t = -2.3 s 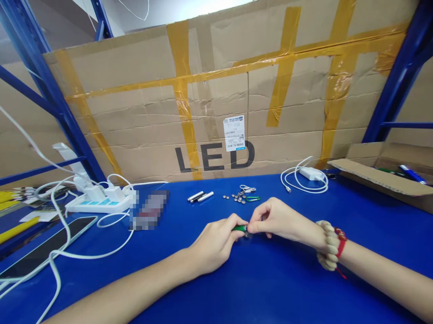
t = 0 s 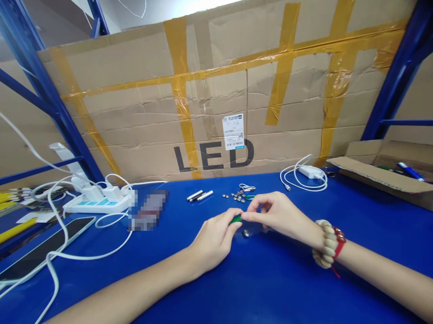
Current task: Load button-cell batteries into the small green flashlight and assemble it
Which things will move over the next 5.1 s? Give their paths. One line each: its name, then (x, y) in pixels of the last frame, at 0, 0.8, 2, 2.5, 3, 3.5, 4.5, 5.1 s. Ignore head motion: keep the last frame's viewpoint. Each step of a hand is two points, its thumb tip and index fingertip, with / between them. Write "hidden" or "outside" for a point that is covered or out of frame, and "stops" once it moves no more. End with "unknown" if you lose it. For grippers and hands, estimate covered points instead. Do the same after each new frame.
small green flashlight body: (235, 219) (238, 224) (235, 225) (235, 225) (235, 224) (236, 223) (237, 229) (236, 223)
small silver flashlight cap: (242, 217) (245, 222) (243, 223) (243, 223) (243, 223) (244, 221) (245, 228) (243, 221)
left hand: (239, 222)/(247, 219) (239, 227)/(248, 229) (238, 228)/(245, 227) (239, 228)/(246, 226) (240, 227)/(247, 224) (241, 226)/(248, 222) (240, 231)/(241, 235) (238, 226)/(245, 222)
right hand: (240, 215)/(247, 218) (246, 224)/(250, 230) (240, 225)/(250, 227) (239, 226)/(248, 227) (240, 225)/(248, 226) (241, 225)/(248, 224) (242, 230)/(247, 230) (237, 223)/(249, 226)

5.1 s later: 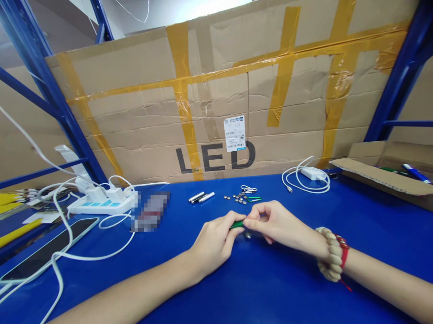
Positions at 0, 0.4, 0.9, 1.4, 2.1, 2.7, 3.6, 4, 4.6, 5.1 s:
small silver flashlight cap: (245, 223) (246, 222) (249, 233) (246, 224) (246, 224) (248, 226) (249, 230) (249, 226) (247, 223) (247, 228)
left hand: (240, 227)/(247, 224) (242, 228)/(249, 224) (245, 236)/(254, 232) (241, 225)/(248, 225) (241, 227)/(250, 228) (243, 228)/(251, 231) (242, 233)/(244, 230) (242, 228)/(250, 220) (242, 225)/(246, 229) (242, 229)/(248, 234)
right hand: (239, 225)/(251, 228) (241, 223)/(256, 231) (245, 235)/(257, 237) (245, 229)/(247, 216) (252, 227)/(250, 228) (247, 230)/(254, 233) (246, 236)/(252, 234) (246, 232)/(253, 231) (248, 226)/(249, 226) (246, 231)/(249, 234)

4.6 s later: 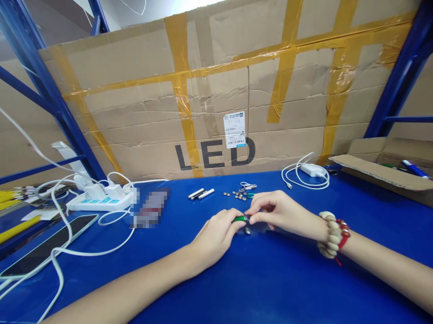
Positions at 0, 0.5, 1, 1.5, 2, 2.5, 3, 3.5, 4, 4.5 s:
right hand: (247, 221)/(249, 221) (246, 226)/(249, 230) (244, 226)/(250, 228) (243, 221)/(250, 225) (239, 221)/(249, 227) (240, 214)/(252, 222) (244, 227)/(257, 229) (246, 216)/(246, 207) (255, 213)/(252, 219) (254, 218)/(246, 216)

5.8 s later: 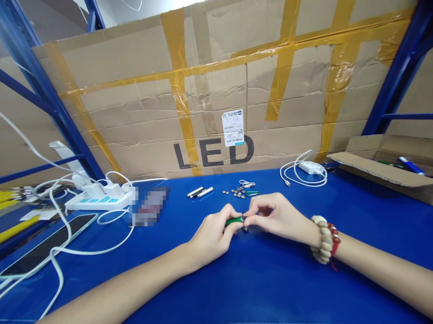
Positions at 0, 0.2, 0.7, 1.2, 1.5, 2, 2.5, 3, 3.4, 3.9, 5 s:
small green flashlight body: (234, 221) (234, 220) (233, 219) (235, 222) (237, 227) (235, 216) (234, 212) (236, 221) (236, 221) (235, 214) (237, 212)
small silver flashlight cap: (244, 219) (243, 218) (242, 216) (245, 220) (246, 226) (241, 214) (241, 211) (244, 220) (246, 220) (243, 212) (244, 209)
left hand: (239, 222)/(238, 225) (240, 221)/(237, 224) (241, 220)/(238, 222) (242, 223)/(238, 225) (244, 229)/(246, 229) (240, 217)/(248, 221) (239, 212)/(244, 220) (242, 221)/(249, 228) (244, 223)/(250, 225) (242, 216)/(247, 217) (240, 214)/(245, 219)
right hand: (241, 220)/(249, 224) (239, 219)/(247, 223) (237, 215)/(250, 222) (242, 223)/(251, 226) (243, 229)/(254, 229) (238, 215)/(248, 219) (249, 211)/(240, 208) (251, 216)/(251, 225) (245, 225)/(251, 224) (244, 210)/(242, 211) (245, 209)/(242, 205)

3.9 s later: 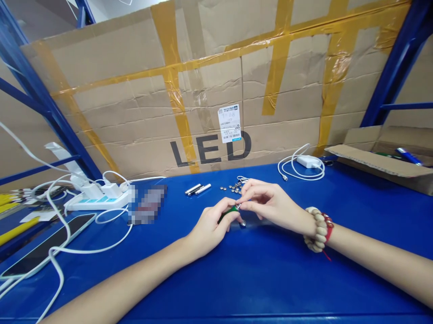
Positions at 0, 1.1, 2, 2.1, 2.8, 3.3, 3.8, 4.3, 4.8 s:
small silver flashlight cap: (238, 207) (239, 205) (241, 205) (241, 205) (243, 215) (242, 216) (239, 211) (238, 203) (241, 208)
left hand: (238, 211)/(243, 212) (236, 209)/(241, 214) (235, 210)/(241, 212) (235, 210)/(241, 213) (236, 217)/(242, 218) (236, 218)/(241, 220) (235, 213)/(243, 210) (232, 208)/(237, 204) (233, 211)/(241, 211)
right hand: (239, 205)/(238, 207) (240, 204)/(237, 201) (240, 205)/(243, 208) (240, 205)/(243, 208) (241, 215)/(248, 221) (238, 215)/(249, 227) (235, 205)/(247, 226) (241, 208)/(241, 202) (242, 214)/(243, 212)

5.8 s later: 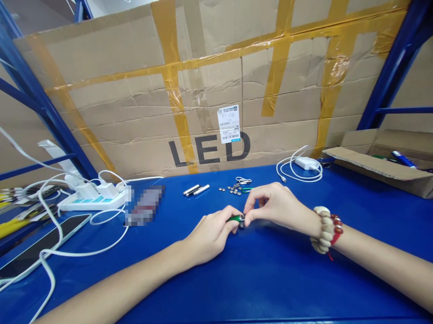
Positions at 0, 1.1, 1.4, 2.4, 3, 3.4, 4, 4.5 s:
small green flashlight body: (235, 219) (230, 209) (230, 209) (233, 215) (233, 217) (235, 222) (236, 217) (235, 216)
small silver flashlight cap: (243, 218) (237, 206) (237, 207) (241, 214) (241, 216) (245, 222) (242, 216) (241, 215)
left hand: (235, 221)/(243, 225) (232, 211)/(238, 212) (232, 211)/(240, 208) (233, 217)/(238, 219) (235, 219)/(238, 221) (238, 224)/(243, 224) (235, 219)/(246, 217) (235, 218)/(245, 220)
right hand: (240, 219)/(246, 216) (238, 208)/(240, 207) (238, 207)/(239, 207) (239, 216)/(241, 215) (239, 217)/(243, 215) (242, 224)/(246, 220) (239, 213)/(245, 211) (239, 215)/(245, 215)

